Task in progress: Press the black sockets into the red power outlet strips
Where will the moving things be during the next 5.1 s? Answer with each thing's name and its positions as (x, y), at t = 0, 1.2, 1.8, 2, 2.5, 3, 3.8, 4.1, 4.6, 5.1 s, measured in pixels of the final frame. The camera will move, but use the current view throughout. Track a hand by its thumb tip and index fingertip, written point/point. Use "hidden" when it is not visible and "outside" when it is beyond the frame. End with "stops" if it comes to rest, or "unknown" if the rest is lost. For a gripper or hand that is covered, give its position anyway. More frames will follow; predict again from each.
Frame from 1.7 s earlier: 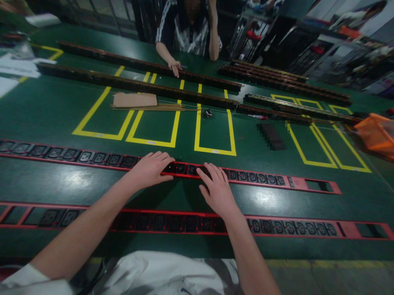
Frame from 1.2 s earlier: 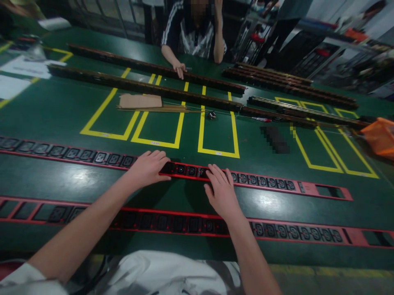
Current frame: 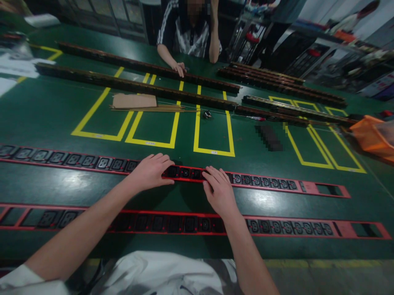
left hand: (172, 181)/(173, 166) (171, 181)/(173, 167) (172, 181)/(174, 167) (172, 181)/(173, 166) (155, 177)/(158, 166) (170, 178)/(171, 165) (169, 178)/(171, 165) (169, 179)/(171, 165) (170, 179)/(171, 165) (156, 177)/(153, 166)
right hand: (206, 180)/(200, 172) (200, 186)/(193, 176) (200, 188)/(192, 170) (200, 188)/(193, 169) (200, 187)/(192, 173) (206, 181)/(200, 171) (201, 185)/(193, 170) stops

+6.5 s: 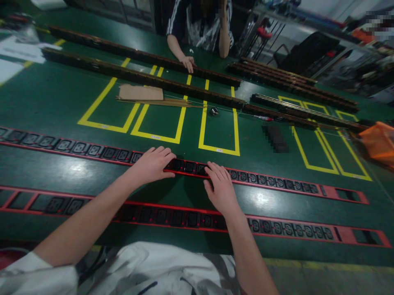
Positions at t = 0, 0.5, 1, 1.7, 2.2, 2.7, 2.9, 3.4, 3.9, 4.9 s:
red power outlet strip with black sockets: (195, 168) (195, 168) (195, 168) (197, 169) (197, 169) (196, 168) (196, 169) (196, 169) (197, 168) (212, 172)
left hand: (172, 174)/(174, 160) (173, 174)/(174, 160) (173, 174)/(174, 160) (175, 174)/(178, 159) (177, 174)/(181, 161) (177, 174)/(181, 161) (177, 174)/(181, 161) (177, 173)/(181, 161) (177, 174)/(181, 161) (185, 177)/(181, 164)
right hand: (207, 179)/(202, 168) (208, 178)/(203, 173) (209, 177)/(203, 173) (212, 176)/(207, 174) (210, 177)/(204, 176) (206, 181)/(200, 173) (206, 181)/(199, 172) (205, 181)/(199, 170) (205, 180)/(199, 172) (229, 185)/(229, 176)

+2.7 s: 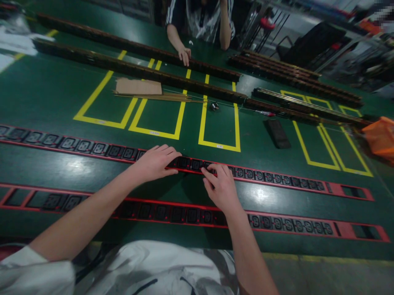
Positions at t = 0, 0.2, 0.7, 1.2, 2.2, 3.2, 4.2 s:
red power outlet strip with black sockets: (196, 165) (196, 165) (197, 165) (197, 165) (212, 168) (205, 167) (206, 168)
left hand: (177, 170)/(181, 157) (177, 170)/(181, 157) (177, 170)/(180, 157) (177, 170)/(180, 157) (185, 173)/(181, 160) stops
right hand: (206, 177)/(200, 170) (206, 177)/(199, 168) (205, 178)/(199, 167) (205, 177)/(199, 168) (230, 181)/(230, 172) (235, 184)/(234, 174) (225, 186)/(228, 171)

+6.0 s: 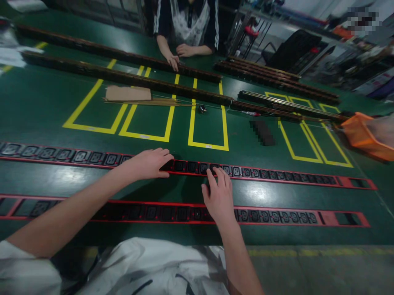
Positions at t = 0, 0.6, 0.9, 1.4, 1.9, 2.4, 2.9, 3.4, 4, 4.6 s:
left hand: (167, 174)/(171, 162) (183, 190)/(181, 167) (188, 191)/(189, 168) (194, 190)/(201, 170) (200, 190)/(210, 171) (201, 189)/(209, 172) (197, 188)/(204, 172) (191, 188)/(198, 170) (191, 189)/(198, 171) (177, 187)/(188, 171)
right hand: (206, 184)/(207, 170) (197, 183)/(198, 169) (200, 184)/(197, 169) (206, 179)/(202, 169) (210, 181)/(208, 165) (210, 181)/(208, 165) (208, 180)/(209, 165) (206, 179)/(209, 165) stops

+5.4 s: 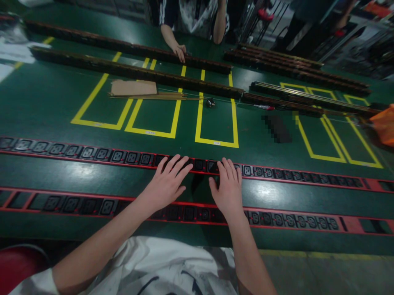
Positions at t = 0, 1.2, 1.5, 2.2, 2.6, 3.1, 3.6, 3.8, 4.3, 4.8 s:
left hand: (183, 184)/(192, 166) (171, 184)/(181, 165) (173, 183)/(181, 165) stops

